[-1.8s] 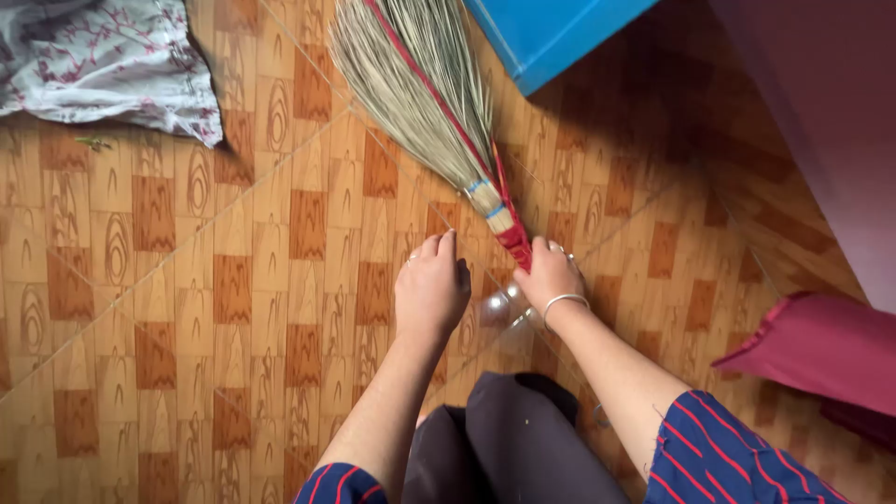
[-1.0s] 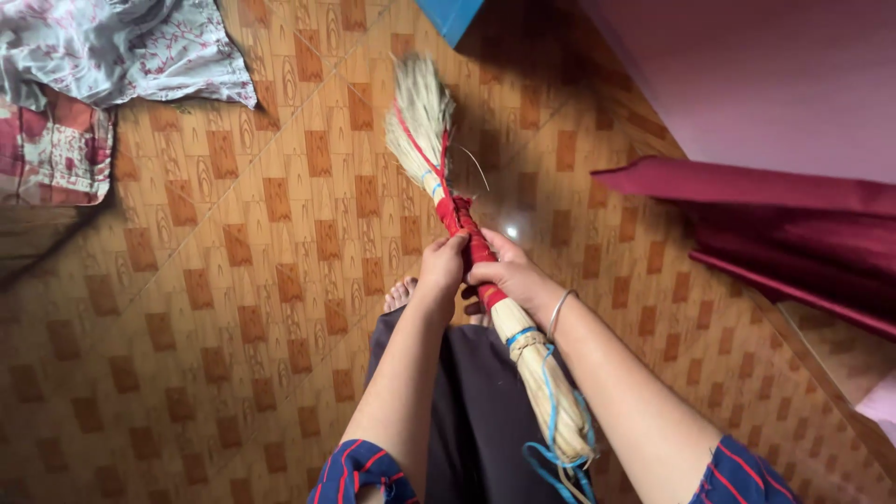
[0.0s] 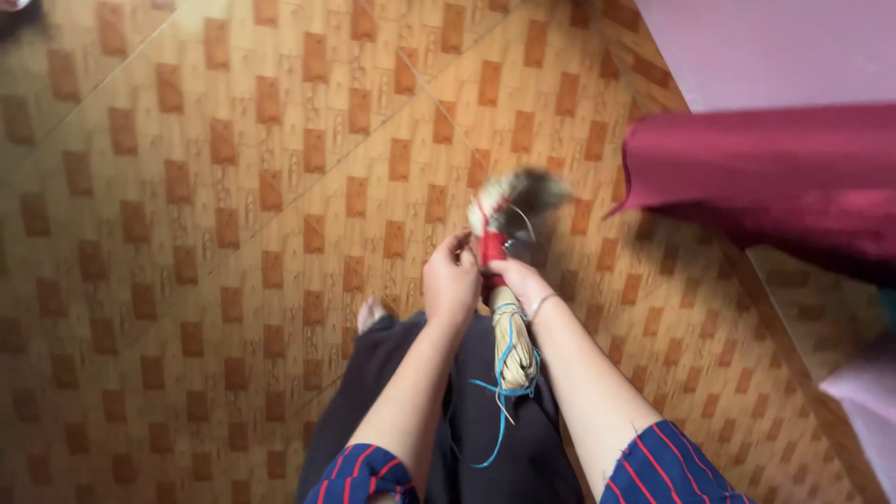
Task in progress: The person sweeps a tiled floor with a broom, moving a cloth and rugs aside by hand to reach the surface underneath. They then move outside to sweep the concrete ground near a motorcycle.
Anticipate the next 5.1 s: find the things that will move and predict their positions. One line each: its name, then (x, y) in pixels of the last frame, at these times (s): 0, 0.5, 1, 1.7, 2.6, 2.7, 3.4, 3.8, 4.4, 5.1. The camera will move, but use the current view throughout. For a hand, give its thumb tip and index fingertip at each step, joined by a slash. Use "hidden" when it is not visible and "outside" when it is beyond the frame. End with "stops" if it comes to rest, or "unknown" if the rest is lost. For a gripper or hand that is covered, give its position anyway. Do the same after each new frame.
straw broom with red-wrapped handle: (493, 242) (451, 207) (226, 216) (253, 205) (72, 267) (17, 290) outside outside (2, 112) outside
left hand: (466, 247)/(465, 233) (335, 255)/(334, 238) (207, 331)/(214, 315) (254, 333)/(248, 323) (72, 452)/(76, 442) (56, 459)/(58, 449) outside outside outside outside
right hand: (483, 265)/(482, 270) (422, 262)/(438, 246) (257, 284)/(264, 255) (311, 240)/(306, 208) (149, 321)/(146, 275) (118, 346)/(99, 288) (54, 266)/(81, 252) (75, 278)/(81, 228) (64, 212)/(101, 162) outside

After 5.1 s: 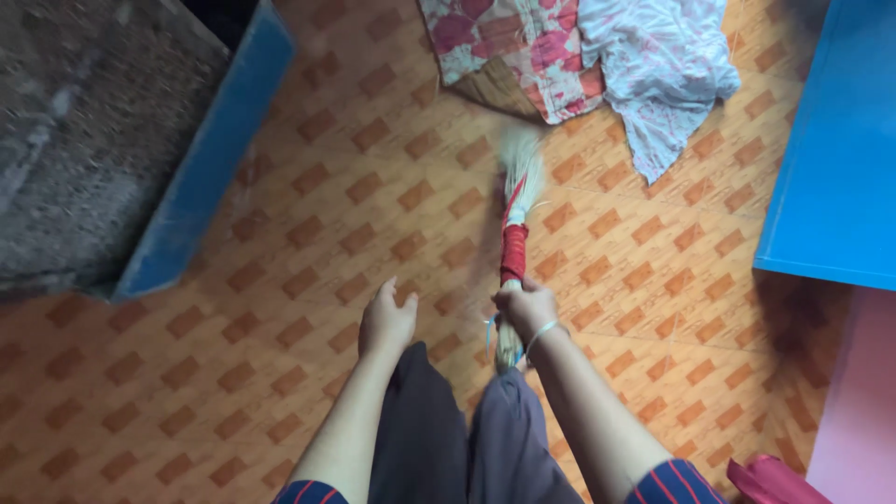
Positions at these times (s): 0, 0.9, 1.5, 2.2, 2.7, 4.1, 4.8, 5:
straw broom with red-wrapped handle: (515, 232) (563, 242) (617, 332) (594, 382) outside (745, 431) (727, 439) outside
left hand: (413, 295)/(391, 278) (415, 275)/(402, 252) (535, 356)/(528, 326) (605, 397)/(600, 354) (647, 433)/(646, 392) (712, 365)/(690, 339) (736, 416)/(718, 387) (759, 444)/(739, 415)
right hand: (495, 301)/(496, 289) (531, 315)/(547, 298) (572, 398)/(600, 383) (565, 429)/(567, 416) outside (688, 461)/(687, 450) (681, 492)/(684, 473) outside

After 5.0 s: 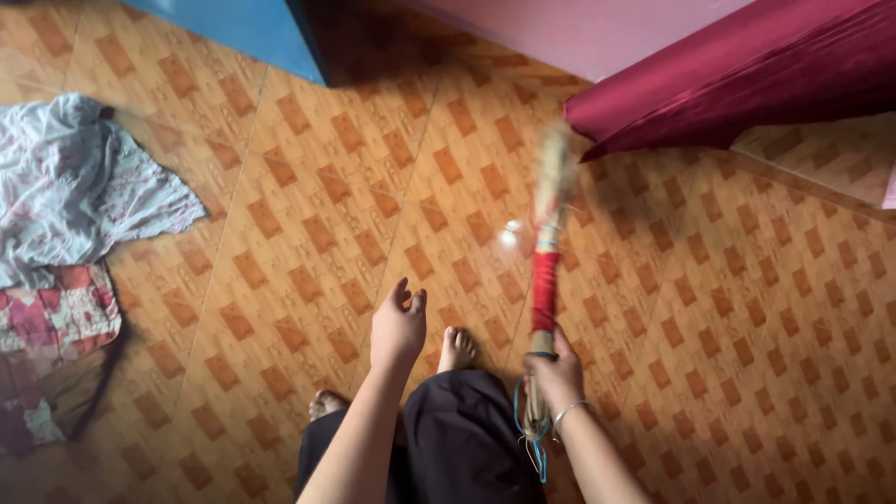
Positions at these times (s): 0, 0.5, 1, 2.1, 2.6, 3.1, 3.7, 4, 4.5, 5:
straw broom with red-wrapped handle: (546, 259) (473, 244) (564, 193) (427, 126) (337, 132) (398, 111) (406, 1) outside outside outside
blue metal door: (245, 28) (245, 28) (245, 28) outside outside outside outside outside outside outside
left hand: (421, 291)/(403, 279) (437, 263)/(413, 250) (389, 233)/(365, 222) outside outside outside outside outside outside (102, 5)/(67, 15)
right hand: (522, 359)/(538, 319) (503, 319)/(501, 288) (561, 251)/(561, 245) (481, 228)/(481, 175) (377, 215)/(383, 175) (443, 190)/(449, 150) (482, 76)/(469, 48) (469, 13)/(459, 7) (422, 12)/outside (376, 35)/(362, 33)

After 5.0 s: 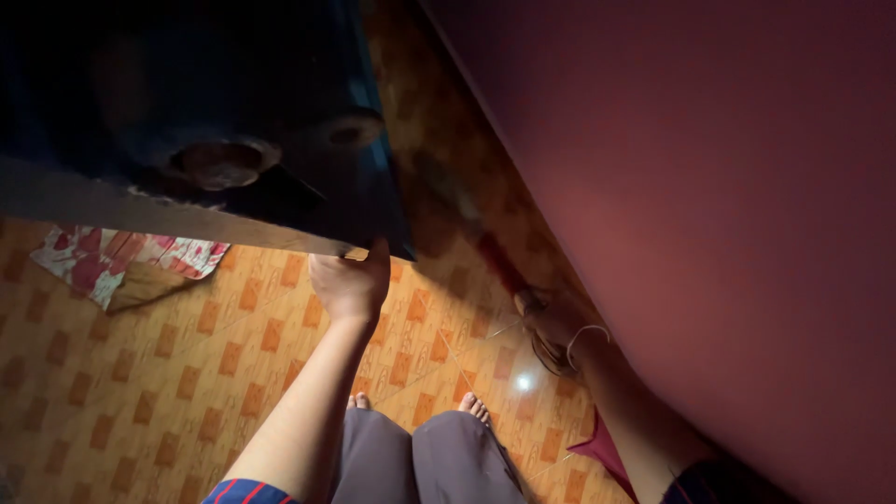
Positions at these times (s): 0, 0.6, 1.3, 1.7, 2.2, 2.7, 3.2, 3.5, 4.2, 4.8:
straw broom with red-wrapped handle: (489, 245) (514, 269) (555, 312) (561, 299) (558, 292) (512, 375) (475, 289) (441, 303) (380, 263) (349, 257)
blue metal door: (196, 133) (393, 103) (490, 149) (498, 155) (504, 164) (497, 171) (505, 165) stops
left hand: (380, 237)/(358, 229) (449, 221)/(395, 202) (581, 161)/(556, 139) (593, 152)/(573, 136) (594, 176)/(592, 143) (590, 185)/(609, 145) (441, 285)/(443, 238) (376, 303)/(367, 267) (307, 324)/(306, 314) (360, 301)/(378, 323)
right hand: (521, 316)/(516, 299) (539, 360)/(539, 334) (569, 389)/(565, 365) (578, 375)/(582, 343) (569, 355)/(567, 344) (495, 313)/(493, 325) (452, 327)/(458, 328) (413, 330)/(420, 331) (385, 319)/(394, 301) (365, 318)/(363, 305)

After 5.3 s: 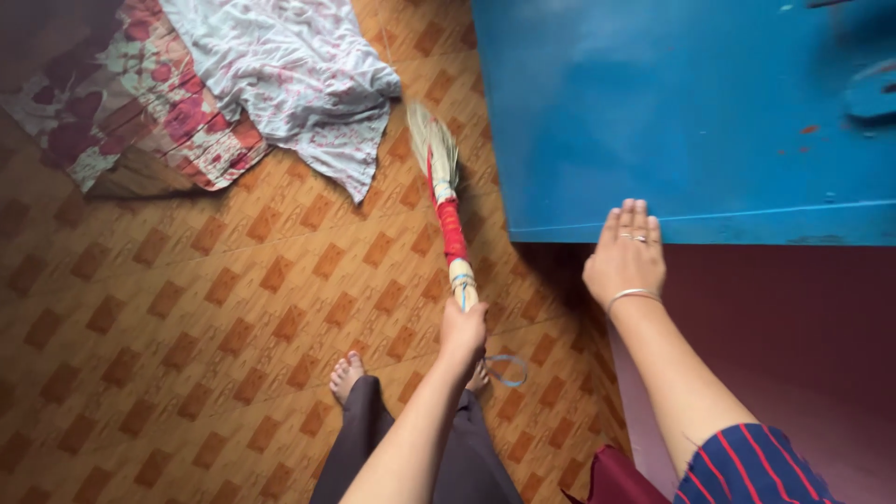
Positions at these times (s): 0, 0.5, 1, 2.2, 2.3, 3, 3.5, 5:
straw broom with red-wrapped handle: (448, 213) (494, 253) (519, 274) (497, 271) (483, 296) (424, 336) (340, 422) outside
blue metal door: (686, 119) (719, 152) (731, 158) outside stops
left hand: (483, 303)/(472, 306) (523, 348)/(510, 351) (538, 382)/(513, 367) (436, 321)/(444, 323) (418, 325)/(427, 325) (366, 350)/(375, 347) (313, 399)/(324, 395) outside
right hand: (601, 250)/(622, 204) (620, 241)/(649, 196) (644, 234)/(666, 191) (488, 339)/(490, 315) (466, 340)/(469, 329) (471, 364)/(453, 344) (403, 440)/(381, 407) outside

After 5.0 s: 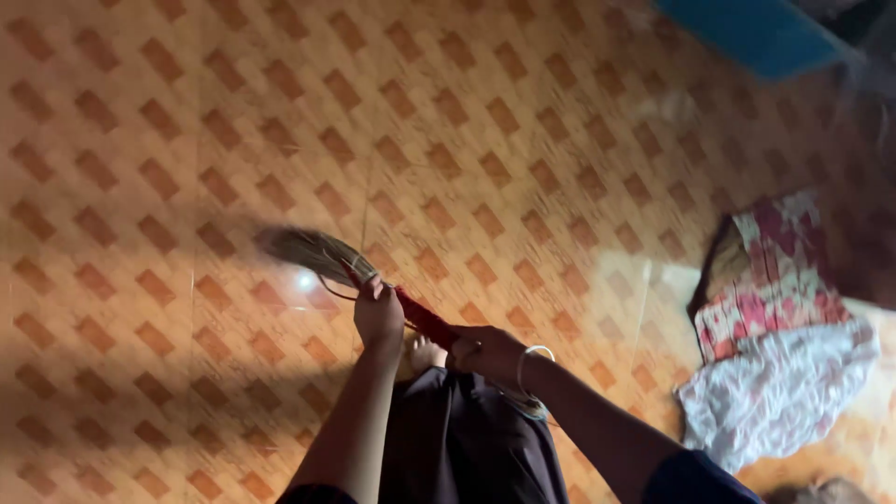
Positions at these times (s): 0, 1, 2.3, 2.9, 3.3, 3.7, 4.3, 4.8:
straw broom with red-wrapped handle: (399, 297) (335, 269) (637, 153) (605, 51) (630, 45) outside (585, 299) (404, 371)
left hand: (386, 287)/(380, 276) (376, 260)/(354, 245) (587, 122)/(566, 104) (600, 83)/(588, 68) outside outside (586, 111)/(589, 94) (469, 289)/(490, 274)
right hand: (460, 364)/(446, 329) (420, 326)/(409, 282) (630, 212)/(621, 211) (606, 137)/(599, 132) (616, 103)/(606, 110) (578, 58)/(585, 56) (548, 301)/(535, 302) (342, 394)/(344, 389)

